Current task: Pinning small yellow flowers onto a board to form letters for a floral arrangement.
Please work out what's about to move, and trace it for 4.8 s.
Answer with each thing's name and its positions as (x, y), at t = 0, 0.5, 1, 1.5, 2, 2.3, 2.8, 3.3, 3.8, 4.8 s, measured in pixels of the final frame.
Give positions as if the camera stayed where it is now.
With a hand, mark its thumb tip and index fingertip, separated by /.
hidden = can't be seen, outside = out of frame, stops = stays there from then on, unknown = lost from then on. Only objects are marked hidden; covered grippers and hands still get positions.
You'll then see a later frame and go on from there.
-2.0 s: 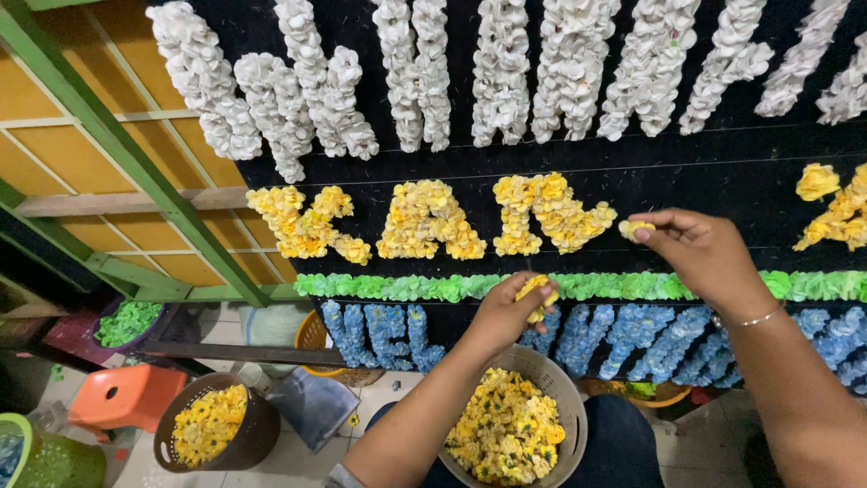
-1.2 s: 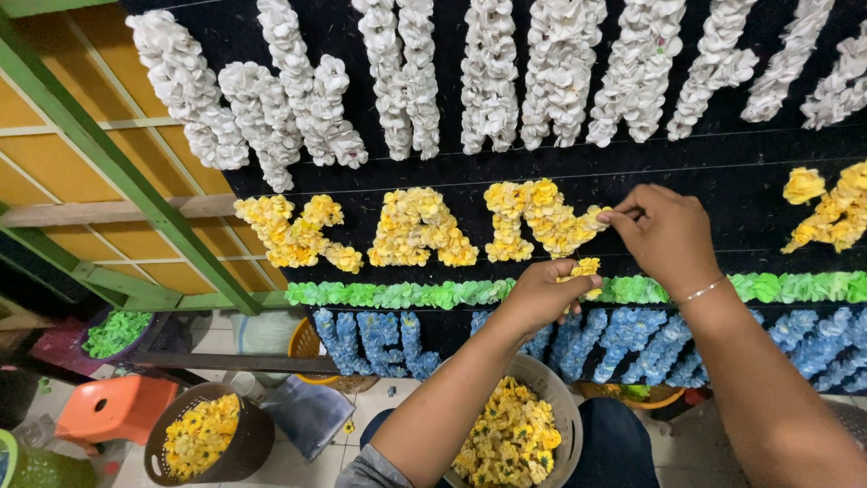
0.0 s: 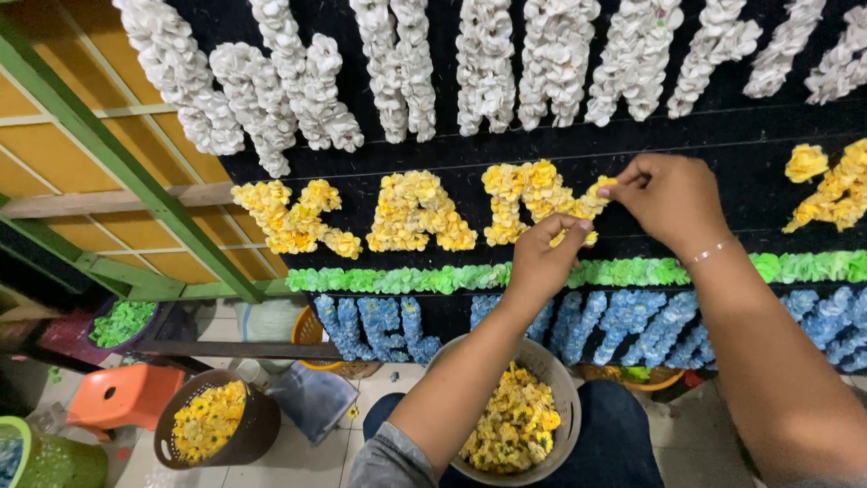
handful of yellow flowers: (585, 236) (595, 249) (583, 259) (569, 283) (578, 256) (604, 241) (611, 272) (617, 298) (561, 320) hidden
small yellow flower: hidden (625, 199) (612, 182) (617, 184) hidden hidden hidden hidden hidden hidden
small yellow flower: hidden hidden hidden (643, 179) (624, 169) stops
small yellow flower: hidden hidden hidden hidden hidden (625, 235) (644, 166) stops
small yellow flower: hidden hidden hidden hidden hidden hidden hidden (620, 298) (615, 237) (607, 234)
left hand: (586, 222)/(589, 236) (598, 227)/(596, 232) (589, 235)/(589, 228) (569, 271)/(582, 255) (586, 257)/(580, 225) (616, 252)/(626, 208) (609, 227)/(621, 167) (615, 255)/(619, 234) (547, 290)/(568, 289) (609, 276)/(612, 231)
right hand: (601, 189)/(620, 192) (628, 195)/(631, 197) (612, 193)/(625, 193) (650, 172)/(653, 178) (620, 171)/(642, 179) (629, 232)/(628, 241) (646, 164)/(653, 170) (626, 291)/(621, 289) (619, 236)/(623, 236) (631, 229)/(634, 229)

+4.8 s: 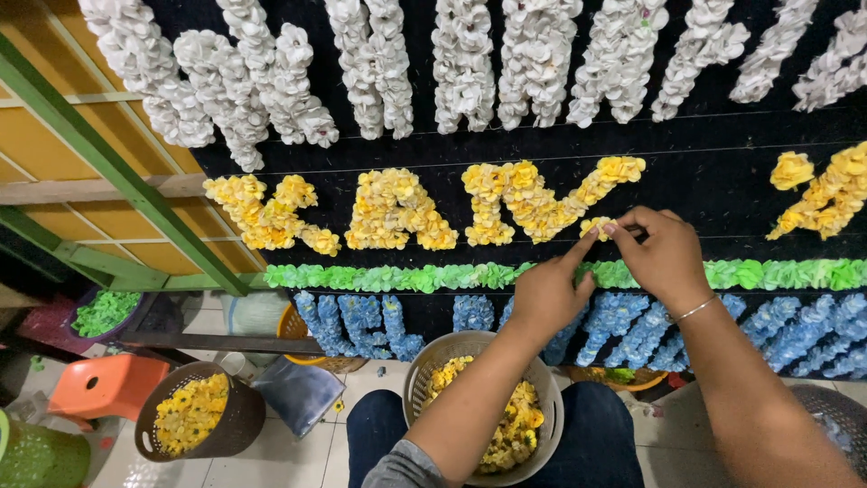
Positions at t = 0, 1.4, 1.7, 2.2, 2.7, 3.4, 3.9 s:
handful of yellow flowers: hidden (579, 409) (560, 323) (568, 251) (571, 275) (572, 268) (585, 292)
left hand: (588, 277)/(593, 231) (584, 407)/(588, 394) (577, 333)/(581, 318) (587, 234)/(582, 244) (594, 267)/(587, 259) (570, 272)/(588, 225) (597, 292)/(589, 259)

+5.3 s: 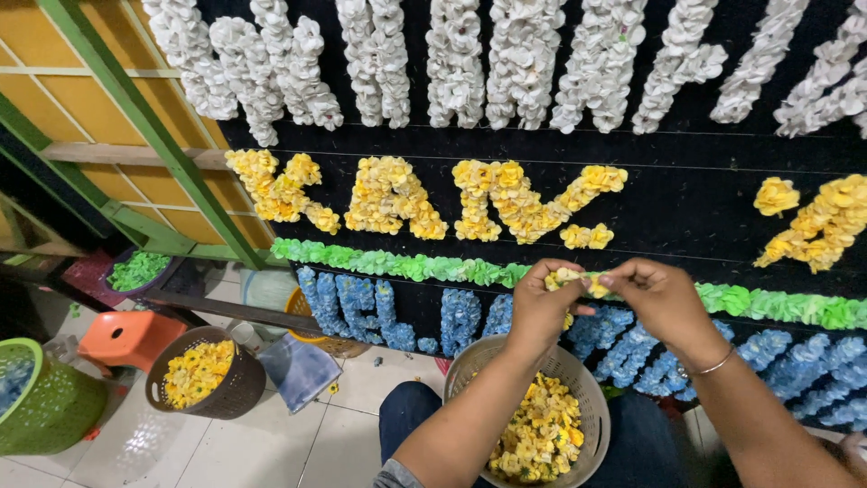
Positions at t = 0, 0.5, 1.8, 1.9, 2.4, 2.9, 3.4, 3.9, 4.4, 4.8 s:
handful of yellow flowers: (564, 279) (584, 273) (547, 284) (543, 282) (545, 292) (563, 261) (569, 260) (570, 255) (572, 249) hidden
small yellow flower: (596, 285) (625, 245) hidden hidden hidden hidden hidden hidden hidden hidden
small yellow flower: hidden hidden hidden hidden (619, 244) (591, 219) (596, 218) hidden hidden hidden
small yellow flower: hidden hidden hidden hidden hidden hidden hidden (627, 205) (602, 209) hidden
left hand: (586, 281)/(580, 273) (583, 279)/(598, 226) (562, 290)/(563, 277) (563, 287)/(562, 279) (564, 293)/(562, 288) (571, 269)/(567, 255) (574, 264)/(570, 245) (585, 262)/(604, 214) (585, 254)/(578, 210) (560, 259)/(561, 252)
right hand: (606, 277)/(602, 279) (631, 242)/(633, 245) (593, 238)/(613, 246) (593, 256)/(603, 261) (622, 251)/(623, 250) (590, 236)/(600, 228) (601, 213)/(607, 209) (629, 211)/(634, 213) (600, 227)/(610, 224) (620, 206)/(627, 205)

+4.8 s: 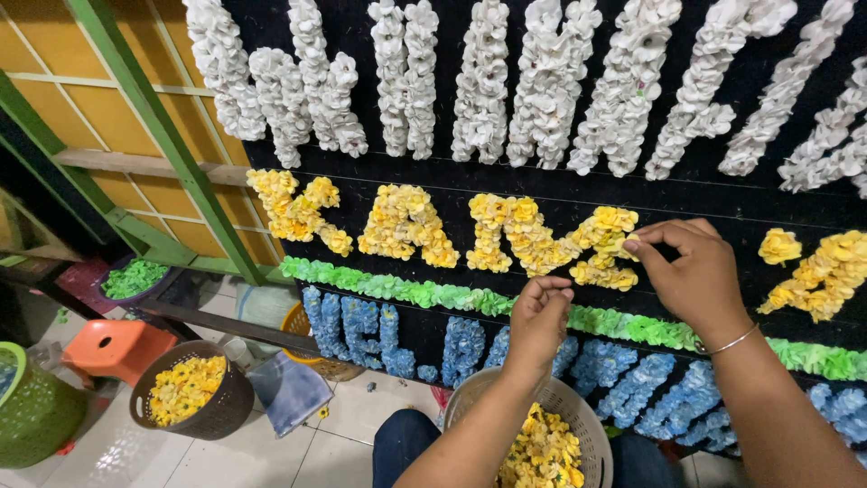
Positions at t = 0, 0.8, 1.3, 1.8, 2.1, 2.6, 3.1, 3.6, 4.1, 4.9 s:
handful of yellow flowers: hidden hidden hidden (589, 308) (590, 309) (595, 306) (597, 313) (598, 320) (600, 329) hidden
small yellow flower: hidden (654, 288) (655, 297) (610, 285) (621, 283) (614, 275) hidden hidden hidden hidden
small yellow flower: hidden hidden hidden hidden hidden hidden (651, 286) (632, 278) stops
left hand: (569, 294)/(570, 287) (593, 313)/(610, 278) (632, 287)/(631, 272) (587, 314)/(582, 303) (589, 313)/(587, 302) (593, 312)/(592, 302) (600, 323)/(601, 284) (607, 320)/(612, 273) (604, 333)/(624, 288) outside/(560, 456)
right hand: (629, 246)/(635, 246) (662, 289)/(663, 291) (662, 295)/(660, 295) (618, 286)/(623, 284) (630, 281)/(632, 280) (623, 278)/(628, 278) (654, 287)/(657, 297) (638, 281)/(642, 288) (621, 324)/(616, 321) (756, 246)/(765, 253)

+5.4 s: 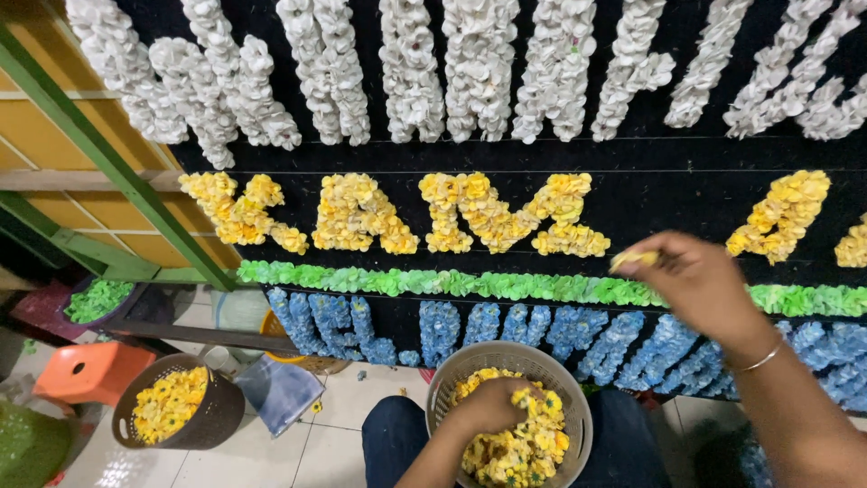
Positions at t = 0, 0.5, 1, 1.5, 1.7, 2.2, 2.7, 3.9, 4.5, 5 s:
handful of yellow flowers: (531, 401) (514, 327) (546, 282) (555, 296) (552, 279) (551, 271) (542, 264) (547, 271) (519, 334) (543, 315)
yellow flower: (634, 259) (586, 279) (581, 227) hidden hidden hidden hidden hidden hidden hidden
small yellow flower: hidden hidden hidden (599, 224) (579, 219) hidden hidden hidden hidden hidden
small yellow flower: hidden hidden hidden hidden hidden (616, 229) (585, 210) hidden hidden hidden
small yellow flower: hidden hidden hidden hidden hidden hidden hidden (564, 257) (590, 182) (596, 183)
left hand: (522, 417)/(540, 397) (545, 327)/(543, 317) (563, 286)/(565, 269) (559, 274)/(560, 254) (559, 276)/(566, 255) (566, 277)/(560, 248) (547, 272)/(552, 250) (564, 274)/(549, 253) (527, 349)/(525, 322) (559, 313)/(549, 283)
right hand: (633, 266)/(633, 257) (593, 282)/(580, 275) (581, 231)/(596, 236) (596, 221)/(599, 218) (579, 219)/(596, 222) (623, 227)/(626, 228) (584, 213)/(600, 216) (578, 260)/(577, 257) (592, 184)/(605, 188) (560, 307)/(555, 296)

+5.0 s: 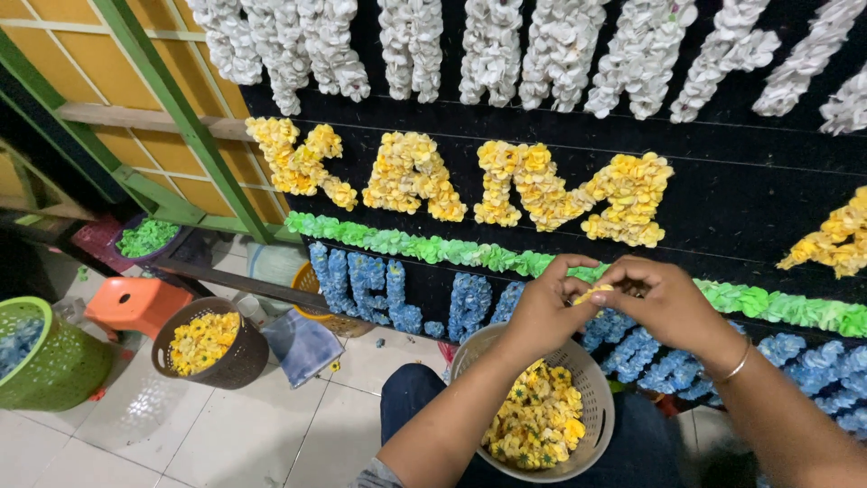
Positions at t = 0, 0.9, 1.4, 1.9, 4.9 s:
handful of yellow flowers: (583, 297) (612, 283) (598, 261) hidden hidden
small yellow flower: (597, 291) (679, 248) (658, 171) hidden hidden
left hand: (600, 297)/(593, 266) (619, 286)/(614, 254) (604, 271)/(617, 256) (657, 232)/(660, 171) unknown
right hand: (602, 292)/(598, 280) (685, 246)/(679, 243) (659, 171)/(669, 179) (693, 185)/(699, 196) unknown

